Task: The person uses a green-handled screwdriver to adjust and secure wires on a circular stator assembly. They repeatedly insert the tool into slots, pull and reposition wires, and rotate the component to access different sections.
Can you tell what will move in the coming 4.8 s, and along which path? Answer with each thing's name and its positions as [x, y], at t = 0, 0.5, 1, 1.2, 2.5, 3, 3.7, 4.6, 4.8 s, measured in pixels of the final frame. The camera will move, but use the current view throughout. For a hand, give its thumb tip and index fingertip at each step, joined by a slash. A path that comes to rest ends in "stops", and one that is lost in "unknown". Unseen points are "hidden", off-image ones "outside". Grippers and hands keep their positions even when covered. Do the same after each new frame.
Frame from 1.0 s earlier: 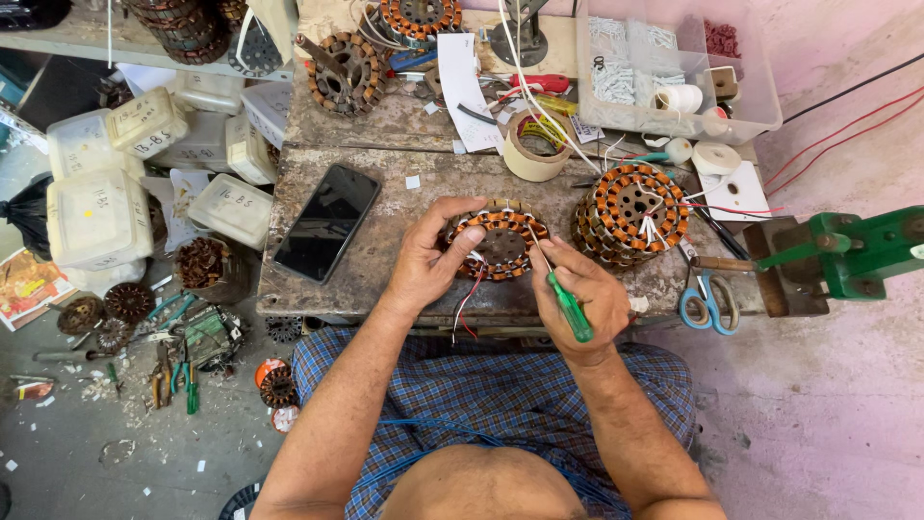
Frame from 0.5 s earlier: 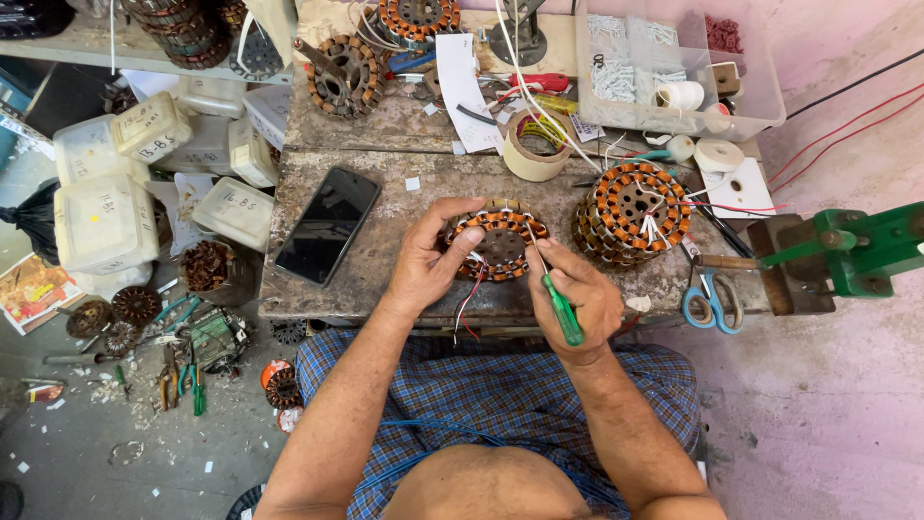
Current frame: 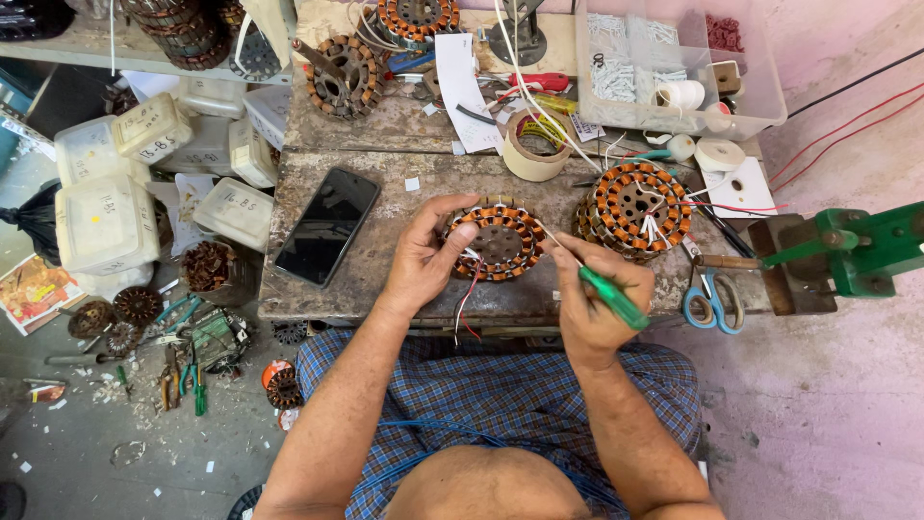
circular stator with copper windings: [492, 241] [466, 255] [473, 251] [474, 250] [469, 252] [467, 257] stops
green-handled screwdriver: [596, 282] [595, 258] [590, 253] [585, 252] [580, 246] [585, 261] [569, 256] [583, 248] [587, 242]
left hand: [474, 230]/[474, 201] [459, 230]/[457, 206] [449, 218]/[462, 203] [449, 218]/[464, 203] [448, 217]/[461, 203] [456, 225]/[461, 208] [455, 227]/[460, 210] [449, 222]/[456, 208] [449, 222]/[459, 207]
right hand: [560, 252]/[596, 255] [561, 251]/[590, 241] [554, 248]/[591, 233] [548, 250]/[593, 229] [545, 242]/[589, 217] [550, 259]/[588, 242] [532, 253]/[571, 236] [544, 247]/[578, 226] [550, 245]/[590, 222]

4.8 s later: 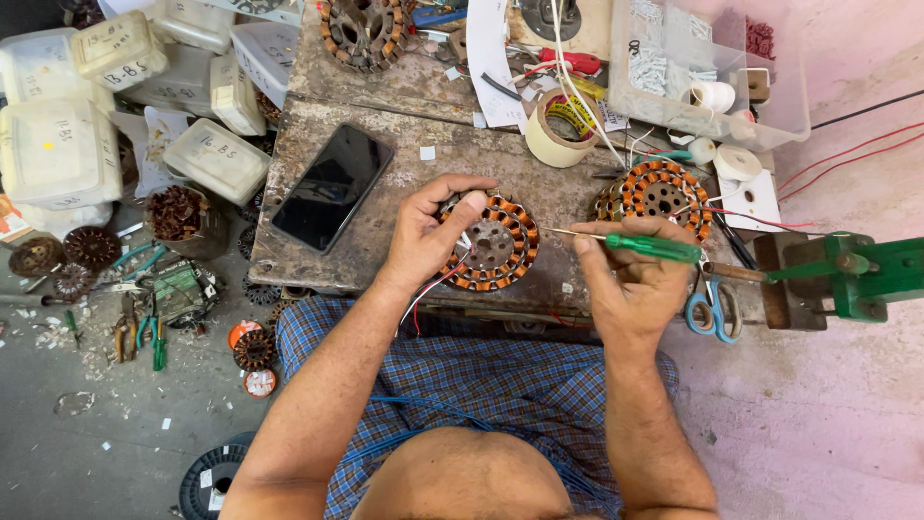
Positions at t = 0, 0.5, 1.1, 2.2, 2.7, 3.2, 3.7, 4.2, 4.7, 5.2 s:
circular stator with copper windings: [488, 243] [489, 246] [490, 247] [490, 247] [490, 247] [488, 259] [487, 307] stops
green-handled screwdriver: [627, 243] [607, 247] [574, 248] [601, 230] [554, 261] [645, 281] [611, 314] [598, 335] [585, 340] [570, 366]
left hand: [480, 202]/[490, 188] [480, 200]/[491, 189] [480, 202]/[491, 190] [483, 202]/[494, 190] [485, 203]/[496, 192] [484, 263]/[484, 235] [474, 373]/[479, 332] [470, 364]/[482, 343] stops
right hand: [585, 241]/[634, 223] [570, 244]/[612, 226] [545, 240]/[564, 228] [576, 237]/[618, 211] [541, 247]/[552, 236] [617, 276]/[657, 266] [588, 317]/[616, 297] [566, 337]/[603, 318] [549, 339]/[574, 321] [535, 347]/[558, 341]

